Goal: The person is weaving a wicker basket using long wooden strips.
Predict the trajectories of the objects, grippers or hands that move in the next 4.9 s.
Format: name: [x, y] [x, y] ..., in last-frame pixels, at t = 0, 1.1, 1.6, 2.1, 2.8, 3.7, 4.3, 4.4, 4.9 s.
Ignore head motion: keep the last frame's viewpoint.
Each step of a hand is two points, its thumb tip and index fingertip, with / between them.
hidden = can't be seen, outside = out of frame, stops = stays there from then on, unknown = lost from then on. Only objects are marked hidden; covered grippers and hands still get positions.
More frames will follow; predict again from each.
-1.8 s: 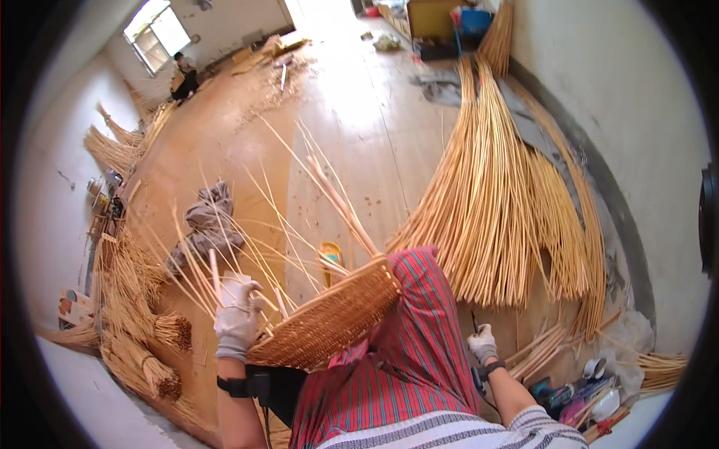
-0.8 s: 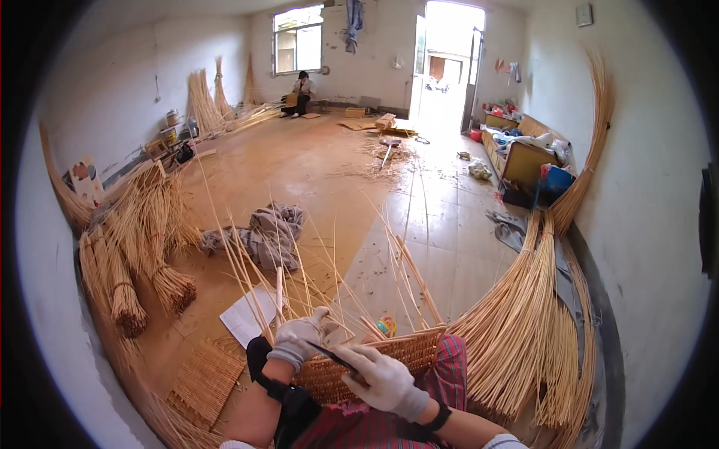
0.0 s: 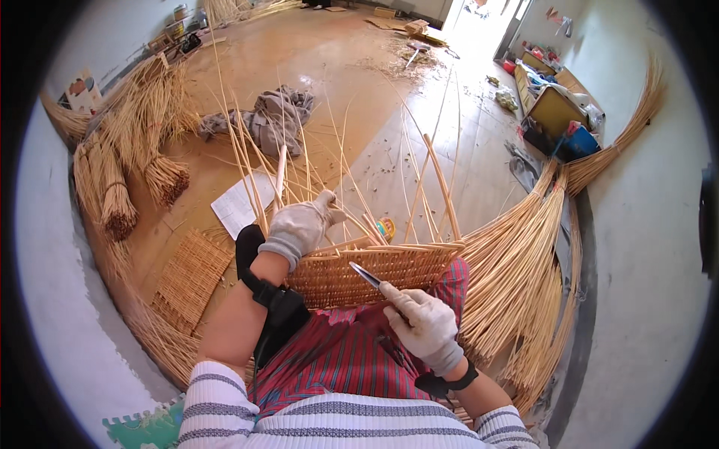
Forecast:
small dark cutting tool: [371, 278] [369, 266] [394, 264] [398, 268] hidden hidden hidden hidden hidden
left hand: [331, 219]/[327, 201] [333, 208]/[326, 193] [335, 209]/[325, 191] [329, 208]/[320, 192] [328, 213]/[322, 194] [330, 209]/[322, 191] [331, 206]/[321, 184] stops
right hand: [394, 311]/[388, 283] [367, 276]/[360, 259] [410, 288]/[404, 273] [399, 276]/[400, 258] [401, 350]/[398, 339] [346, 251]/[358, 242] [343, 253]/[366, 253] [345, 252]/[365, 251] [341, 250]/[361, 249]

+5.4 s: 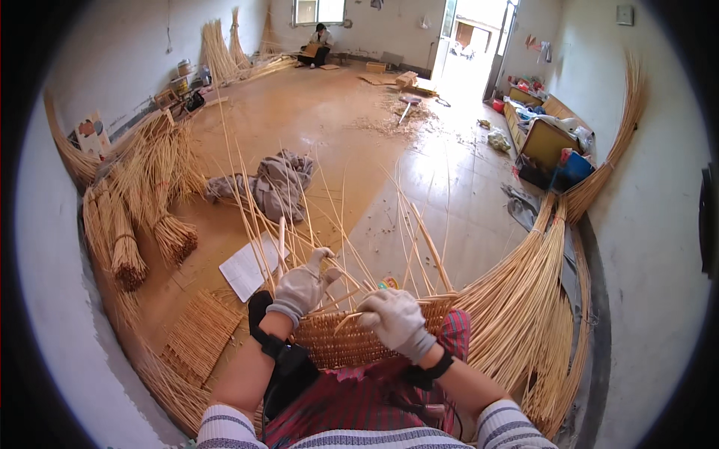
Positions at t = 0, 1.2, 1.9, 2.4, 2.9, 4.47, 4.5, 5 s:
partly woven wicker basket: [362, 337] [365, 336] [363, 334] [364, 339] [370, 336] [377, 335] [378, 336] [366, 335]
small hammer with wooden head: hidden [429, 410] [429, 410] [429, 410] [422, 414] [632, 397] [612, 399] [380, 348]
left hand: [337, 272]/[327, 254] [346, 287]/[337, 270] [350, 290]/[349, 276] [346, 295]/[344, 283] [345, 293]/[337, 286] [351, 298]/[346, 287] [354, 300]/[349, 288] [356, 304]/[346, 291]
right hand: [361, 317]/[366, 308] [368, 315]/[365, 313] [366, 304]/[368, 304] [369, 316]/[364, 313] [427, 427]/[423, 406] [541, 357]/[524, 369] [549, 356]/[532, 363] [390, 322]/[388, 313]

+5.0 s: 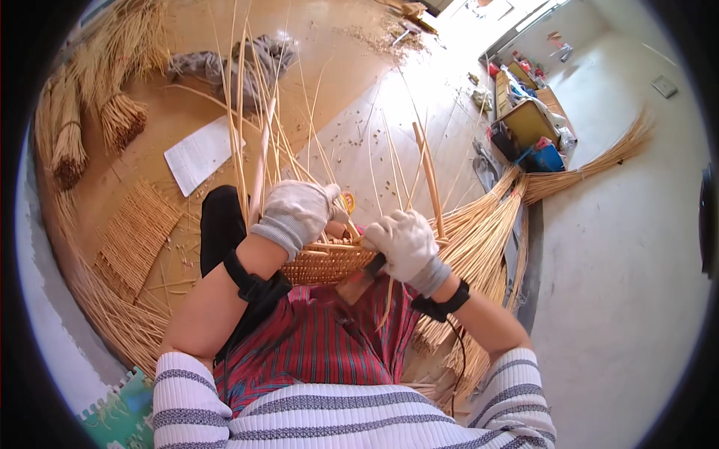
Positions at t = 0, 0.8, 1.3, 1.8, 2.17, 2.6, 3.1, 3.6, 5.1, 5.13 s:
partly woven wicker basket: [343, 260] [332, 267] [347, 265] [344, 261] [350, 264] [349, 273] [332, 266] [345, 260] [362, 263] [363, 264]
small hammer with wooden head: [362, 281] [367, 259] [363, 259] [629, 301] [492, 232] [397, 354] [344, 309] [366, 313] [361, 281] [361, 282]
left hand: [336, 221]/[325, 203] [332, 211]/[322, 203] [333, 223]/[323, 203] [324, 212]/[315, 202] [326, 220]/[316, 207] [332, 242]/[313, 229] [339, 242]/[335, 225] [323, 256]/[328, 246] [329, 267]/[339, 251] [332, 266]/[342, 251]
right hand: [374, 251]/[376, 241] [375, 273]/[386, 264] [385, 302]/[384, 281] [521, 342]/[504, 350] [447, 272]/[452, 251] [385, 328]/[366, 328] [335, 280]/[331, 263] [361, 285]/[353, 269] [339, 276]/[328, 254] [336, 280]/[324, 258]

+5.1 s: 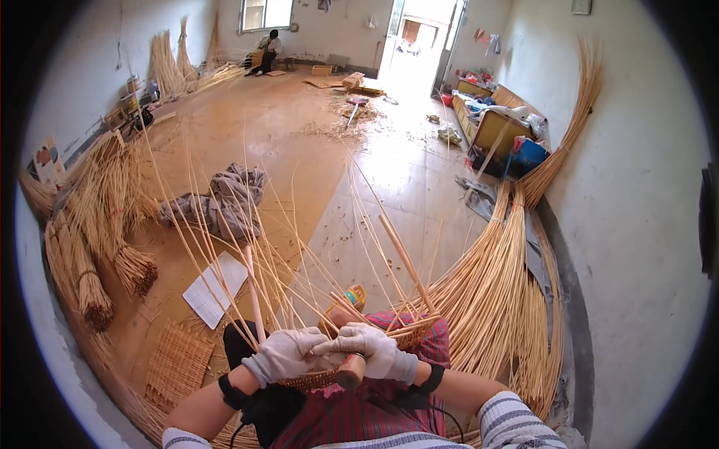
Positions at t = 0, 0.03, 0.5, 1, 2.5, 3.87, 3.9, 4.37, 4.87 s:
partly woven wicker basket: [354, 354] [354, 354] [332, 359] [338, 363] [331, 356] [350, 355] [351, 354] [354, 356] [353, 361]
small hammer with wooden head: [352, 369] [352, 370] [368, 377] [367, 374] [359, 378] [425, 283] [477, 260] [576, 330] [339, 333]
left hand: [329, 364]/[334, 348] [330, 362]/[336, 348] [321, 369]/[330, 348] [339, 369]/[345, 352] [332, 367]/[317, 349] [326, 354]/[309, 325] stops
right hand: [336, 370]/[318, 356] [334, 373]/[315, 359] [344, 373]/[325, 355] [346, 376]/[324, 352] [338, 358]/[329, 345] [445, 342]/[433, 316] [474, 330]/[463, 300] [402, 359]/[398, 353] [405, 336]/[409, 339]

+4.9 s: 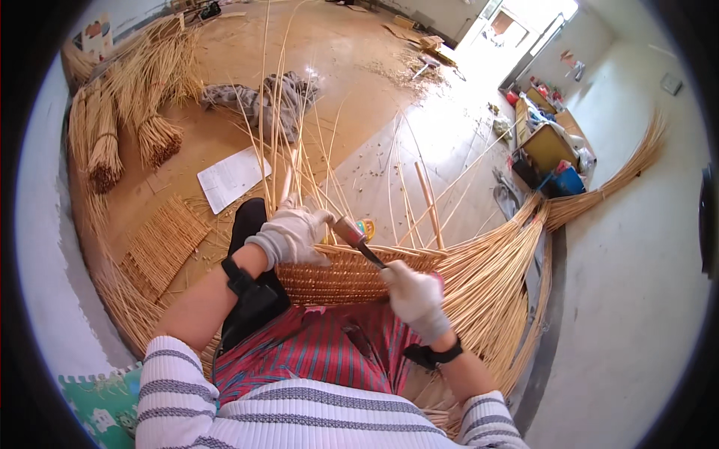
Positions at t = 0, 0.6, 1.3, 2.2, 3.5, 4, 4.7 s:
partly woven wicker basket: [351, 276] [359, 268] [367, 275] [353, 292] [331, 257] stops
small hammer with wooden head: [354, 237] [490, 223] [454, 215] [414, 306] [460, 306] [359, 247] [322, 255]
left hand: [327, 261]/[326, 223] [343, 269]/[347, 218] [405, 259]/[416, 229] [338, 231]/[335, 200] [319, 195]/[312, 183] [317, 191]/[315, 185] [321, 198]/[318, 187]
right hand: [417, 262]/[418, 268] [469, 267]/[456, 257] [435, 241]/[432, 239] [418, 333]/[420, 329] [414, 279]/[416, 284] [381, 269]/[382, 277] [348, 277]/[350, 280]

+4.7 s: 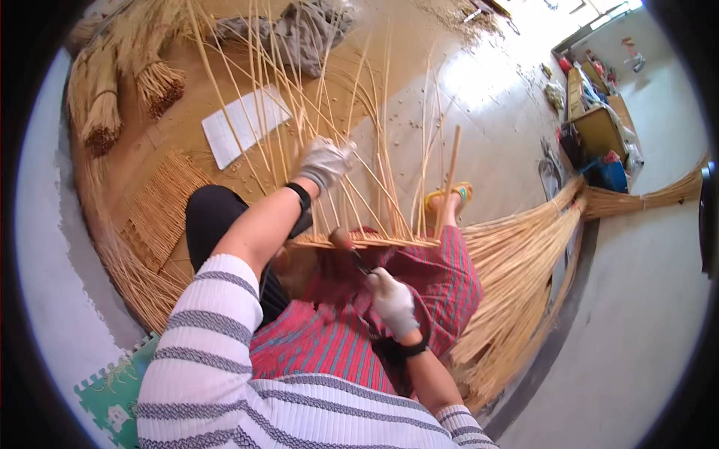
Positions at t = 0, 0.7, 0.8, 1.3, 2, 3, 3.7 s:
partly woven wicker basket: [354, 240] [357, 246] [362, 243] [352, 243] [353, 247] [566, 311] [405, 172]
small hammer with wooden head: [346, 246] [479, 280] [454, 275] [354, 237] [362, 239] outside [443, 163]
left hand: [352, 162]/[350, 146] [351, 159]/[354, 141] [351, 173]/[350, 156] [338, 246]/[333, 237] [344, 235]/[348, 218] [461, 263]/[486, 235] [316, 213]/[335, 205]
right hand: [375, 278]/[377, 281] [422, 282]/[417, 279] [413, 274]/[410, 265] [362, 248]/[364, 230] [372, 247]/[369, 233] unknown

